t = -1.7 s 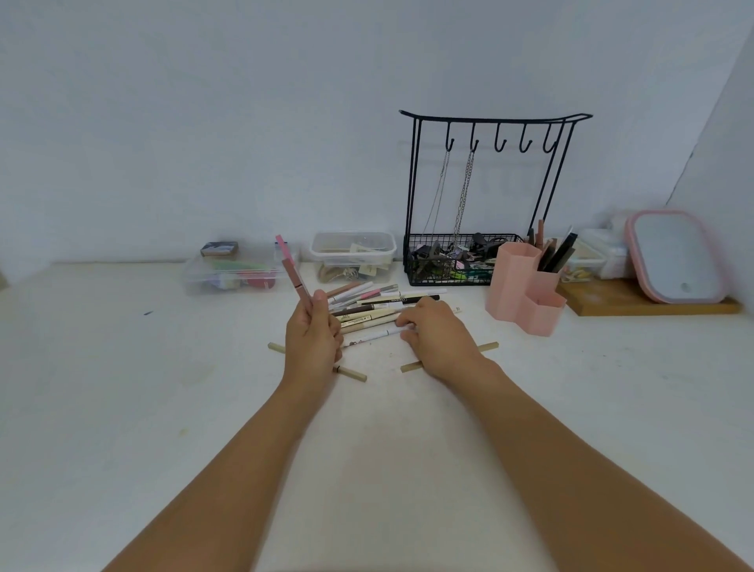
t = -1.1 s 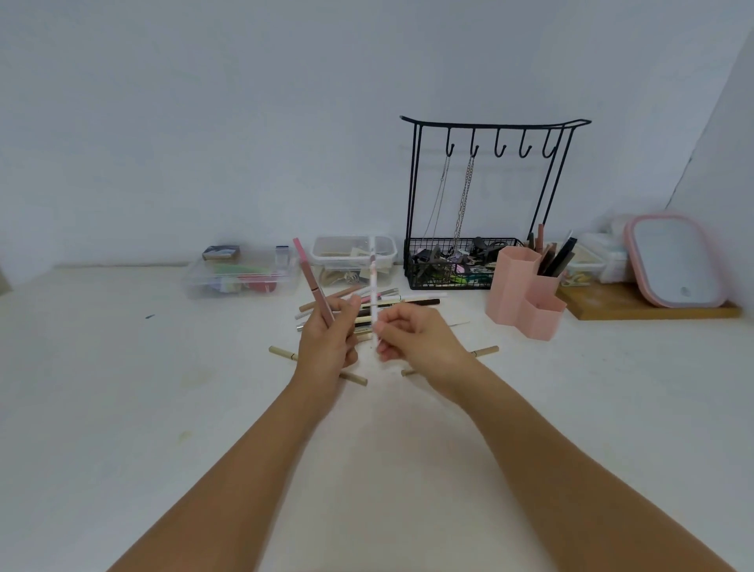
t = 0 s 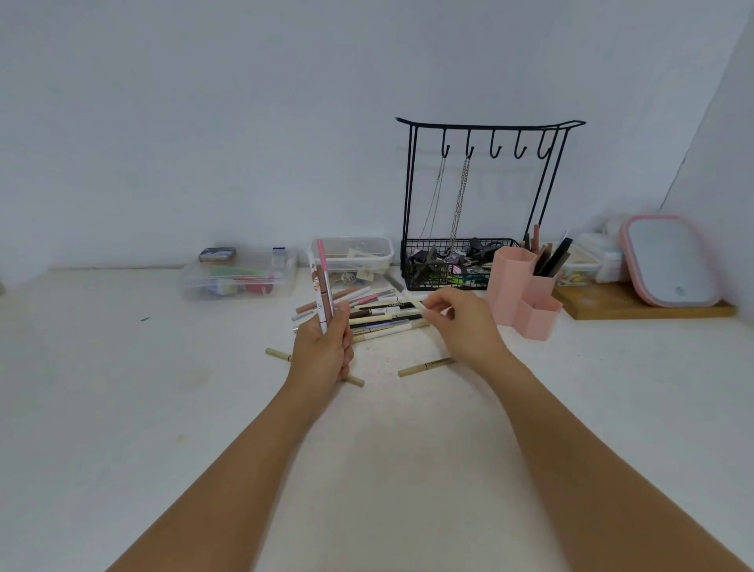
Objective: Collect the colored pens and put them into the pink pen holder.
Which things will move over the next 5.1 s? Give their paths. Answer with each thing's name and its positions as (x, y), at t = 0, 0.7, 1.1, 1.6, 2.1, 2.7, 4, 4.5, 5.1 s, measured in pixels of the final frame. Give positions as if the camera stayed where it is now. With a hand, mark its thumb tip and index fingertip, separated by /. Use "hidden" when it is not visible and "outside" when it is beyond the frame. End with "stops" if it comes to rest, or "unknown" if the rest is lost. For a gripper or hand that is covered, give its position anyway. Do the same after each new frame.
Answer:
bunch of colored pens: (324, 295) (343, 293) (315, 289) (303, 295) (322, 298) (292, 301) (319, 291) (289, 286) (293, 289)
white patterned pen: (320, 307) (337, 299) hidden hidden hidden hidden hidden hidden hidden
white pen with gray cap: (409, 297) (360, 291) (323, 283) (303, 293) hidden hidden hidden hidden hidden
cream pen with tan cap: (390, 331) (384, 336) (381, 338) (381, 338) (334, 277) hidden hidden hidden hidden
pale yellow pen: hidden hidden (364, 320) (364, 320) (367, 320) (370, 319) (334, 314) (299, 280) (302, 283)
left hand: (346, 301)/(343, 334) (351, 294)/(358, 333) (326, 286)/(327, 319) (326, 294)/(322, 325) (363, 304)/(353, 313) (320, 296)/(330, 320) (344, 297)/(340, 317) (320, 290)/(313, 315) (322, 292)/(323, 314)
right hand: (427, 312)/(425, 310) (373, 321)/(369, 309) (416, 331)/(414, 331) (429, 332)/(420, 331) (357, 335)/(352, 323) (392, 322)/(385, 305) (351, 328)/(349, 328) (410, 325)/(403, 322) (395, 336)/(389, 341)

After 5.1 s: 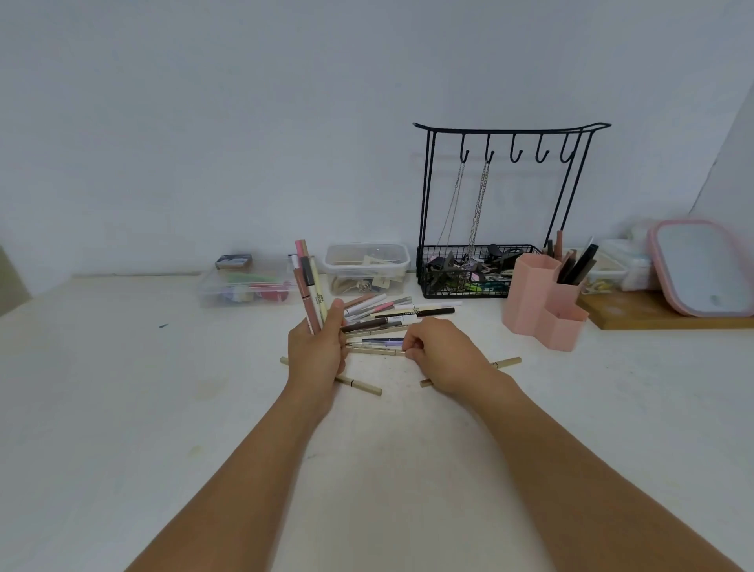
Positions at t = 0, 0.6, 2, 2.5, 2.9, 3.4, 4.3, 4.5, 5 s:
bunch of colored pens: (310, 297) (310, 296) (320, 298) (333, 299) (319, 298) (322, 295) (312, 298) (300, 296) (302, 298)
beige pen: (379, 351) (374, 304) (328, 285) hidden hidden hidden hidden hidden hidden
dark blue pen: (386, 340) (386, 340) (399, 325) (348, 290) (327, 303) (324, 289) hidden hidden hidden
clear purple pen: hidden (394, 348) (394, 348) (394, 348) (394, 348) (388, 352) (339, 330) hidden hidden
left hand: (339, 300)/(340, 323) (347, 298)/(341, 325) (359, 302)/(358, 323) (381, 315)/(373, 325) (355, 305)/(362, 322) (353, 300)/(336, 333) (351, 310)/(356, 332) (335, 304)/(339, 326) (333, 305)/(326, 326)
right hand: (413, 346)/(406, 351) (415, 330)/(412, 333) (443, 335)/(437, 338) (364, 346)/(355, 335) (388, 332)/(386, 329) (423, 347)/(418, 355) (365, 344)/(363, 337) (403, 320)/(398, 313) (388, 323)/(383, 325)

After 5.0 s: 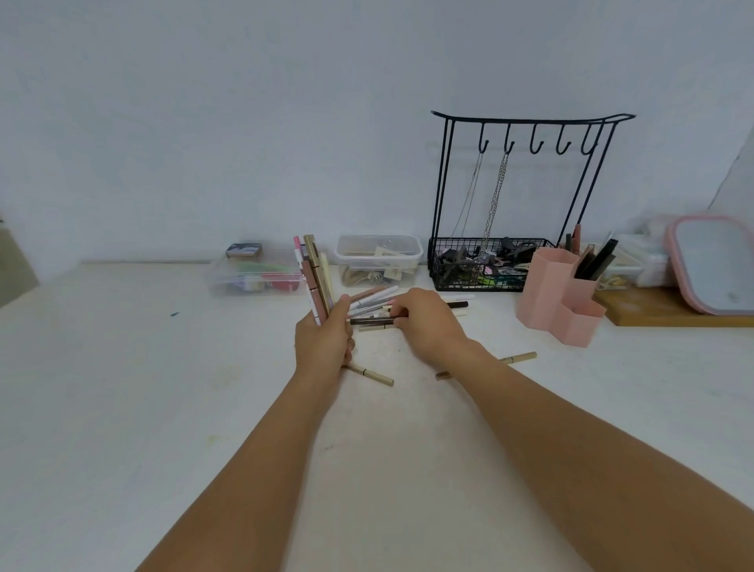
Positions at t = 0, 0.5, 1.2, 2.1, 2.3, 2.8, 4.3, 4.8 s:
bunch of colored pens: (317, 289) (343, 289) (328, 286) (328, 289) (334, 288) (339, 288) (341, 287) (327, 291)
dark brown pen with pale cap: (372, 321) (367, 294) (331, 309) (338, 299) (344, 297) hidden hidden hidden
white pen with gray cap: hidden hidden (423, 319) (436, 309) (412, 270) (348, 290) hidden hidden
white printed pen: hidden hidden (402, 314) (402, 314) (402, 314) hidden (363, 305) (353, 309)
left hand: (348, 297)/(342, 318) (401, 305)/(377, 313) (361, 297)/(366, 311) (373, 294)/(360, 310) (384, 293)/(364, 314) (381, 307)/(371, 320) (399, 313)/(383, 321) (368, 305)/(368, 307)
right hand: (401, 315)/(396, 317) (380, 343)/(375, 334) (460, 317)/(451, 314) (467, 316)/(463, 316) (425, 304)/(420, 306) (367, 342)/(368, 341) (374, 344)/(372, 330) (443, 303)/(438, 291)

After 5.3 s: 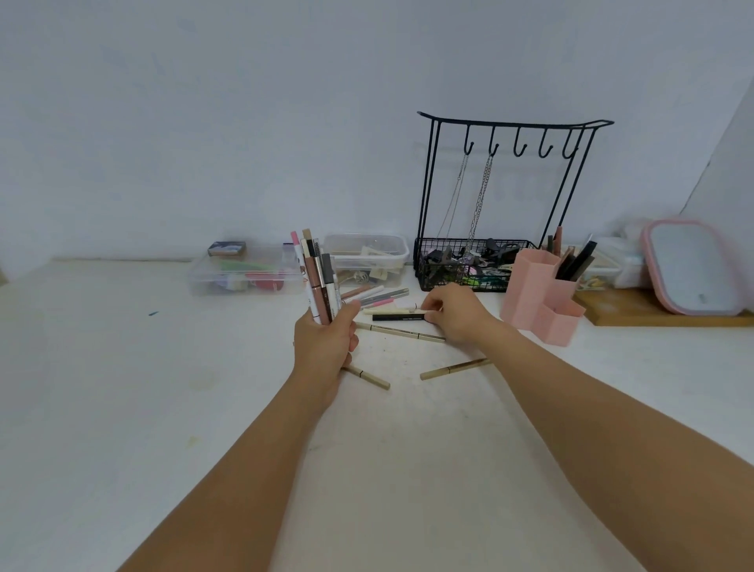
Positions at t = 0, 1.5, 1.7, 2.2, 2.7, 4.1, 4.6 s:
bunch of colored pens: (319, 289) (317, 290) (318, 290) (322, 290) (336, 289) (553, 282) (567, 322)
cream pen: (397, 310) (326, 304) (329, 303) (335, 290) (354, 291) hidden hidden
black pen: (405, 317) (415, 323) (417, 326) (418, 323) hidden (503, 323) (503, 323)
white marker: (444, 304) (444, 304) (440, 321) (453, 326) (454, 287) hidden hidden
left hand: (358, 304)/(353, 309) (359, 306)/(361, 312) (364, 306)/(361, 315) (372, 304)/(359, 311) (395, 314)/(373, 323) (451, 268)/(473, 285) (534, 302)/(533, 250)
right hand: (426, 314)/(425, 310) (449, 322)/(442, 308) (459, 322)/(449, 315) (445, 339)/(456, 336) (391, 304)/(389, 316) (543, 285)/(544, 298) (565, 341)/(570, 339)

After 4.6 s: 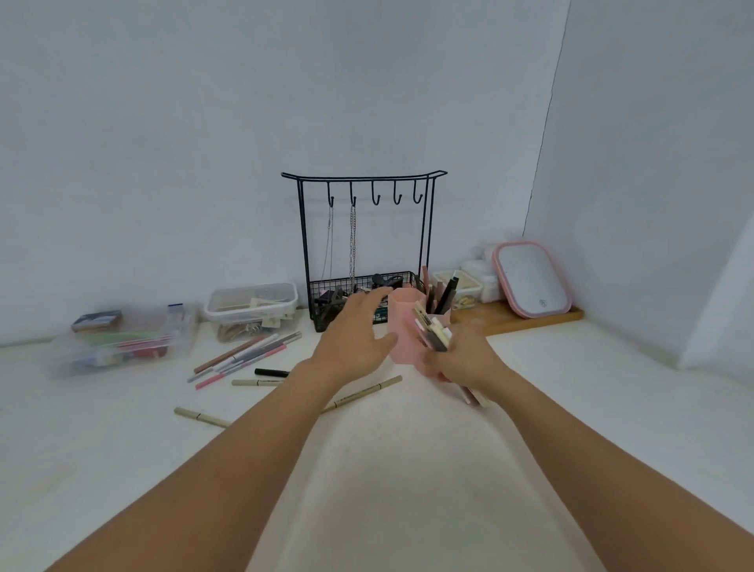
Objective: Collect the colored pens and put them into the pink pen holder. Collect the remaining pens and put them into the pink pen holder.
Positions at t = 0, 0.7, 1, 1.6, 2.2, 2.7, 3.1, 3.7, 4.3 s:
bunch of colored pens: (438, 342) (426, 249) (434, 241) (400, 261) (405, 284) (398, 285) stops
black pen: (280, 374) (280, 374) (280, 374) (280, 374) (280, 374) (280, 374) (280, 374) (228, 381) (240, 409)
pink pen holder: (411, 327) (417, 336) (417, 335) (421, 342) (422, 347) (415, 329) (401, 326) (407, 334) (407, 334)
tan pen: (218, 422) (218, 422) (218, 422) (218, 422) (218, 422) (218, 422) (218, 422) (230, 423) (253, 435)
tan pen: (359, 395) (359, 395) (359, 395) (359, 395) (359, 395) (359, 395) (359, 395) (302, 399) (299, 402)
tan pen: (262, 382) (262, 382) (262, 382) (262, 382) (262, 382) (262, 382) (262, 382) (262, 382) (264, 403)
dusty pink pen: (227, 354) (227, 354) (227, 354) (227, 354) (227, 354) (227, 354) (227, 354) (227, 354) (269, 371)
pink and silver pen: (240, 367) (240, 367) (240, 367) (240, 367) (240, 367) (240, 367) (240, 367) (240, 367) (272, 390)
left hand: (397, 331)/(391, 285) (405, 327)/(393, 291) (406, 322)/(407, 293) (406, 329)/(384, 288) (409, 321)/(398, 320) (371, 331)/(362, 324) (320, 360)/(313, 347) (242, 361)/(223, 355) (239, 390)/(266, 364)
right hand: (429, 360)/(434, 358) (408, 232)/(414, 240) (419, 219)/(425, 227) (380, 267)/(388, 272) (382, 288)/(405, 256) (410, 331)/(427, 339) (400, 347)/(402, 349) (289, 394)/(287, 367) (304, 399)/(304, 382)

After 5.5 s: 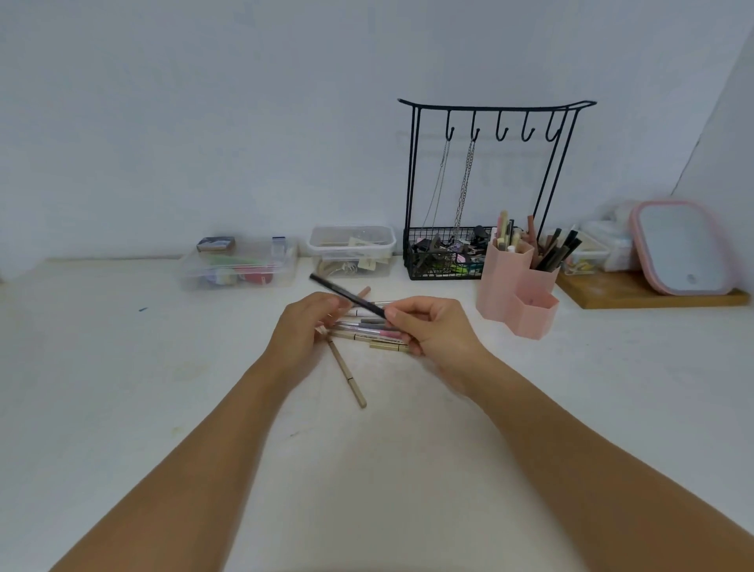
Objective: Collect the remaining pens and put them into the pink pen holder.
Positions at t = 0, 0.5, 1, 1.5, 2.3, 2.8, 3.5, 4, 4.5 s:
black pen: (350, 296) (269, 318) (254, 308) (284, 286) (312, 280) (306, 282) (308, 278) (286, 279) (282, 284)
dusty pink pen: (358, 297) (358, 297) (327, 289) (298, 290) (303, 279) (300, 280) (317, 287) (284, 282) (286, 287)
gray pen: hidden (369, 319) (369, 319) (369, 319) (400, 321) (392, 282) (320, 278) (285, 268) (287, 283)
gray pen with silver ends: hidden (342, 302) (359, 307) stops
gray pen with silver ends: hidden hidden hidden hidden (394, 324) (394, 324) (394, 324) (381, 327) (350, 258)
left hand: (336, 299)/(349, 308) (270, 278)/(277, 304) (279, 294)/(297, 286) (321, 274)/(335, 292) (326, 292)/(325, 310) (333, 292)/(328, 310) (335, 287)/(334, 312) (303, 281)/(313, 295) (328, 279)/(306, 312)
right hand: (389, 313)/(384, 316) (385, 307)/(382, 308) (345, 297)/(359, 309) (336, 316)/(328, 328) (439, 321)/(433, 317) (434, 298)/(428, 295) (335, 339)/(333, 338) (429, 333)/(423, 331) (387, 309)/(384, 312)

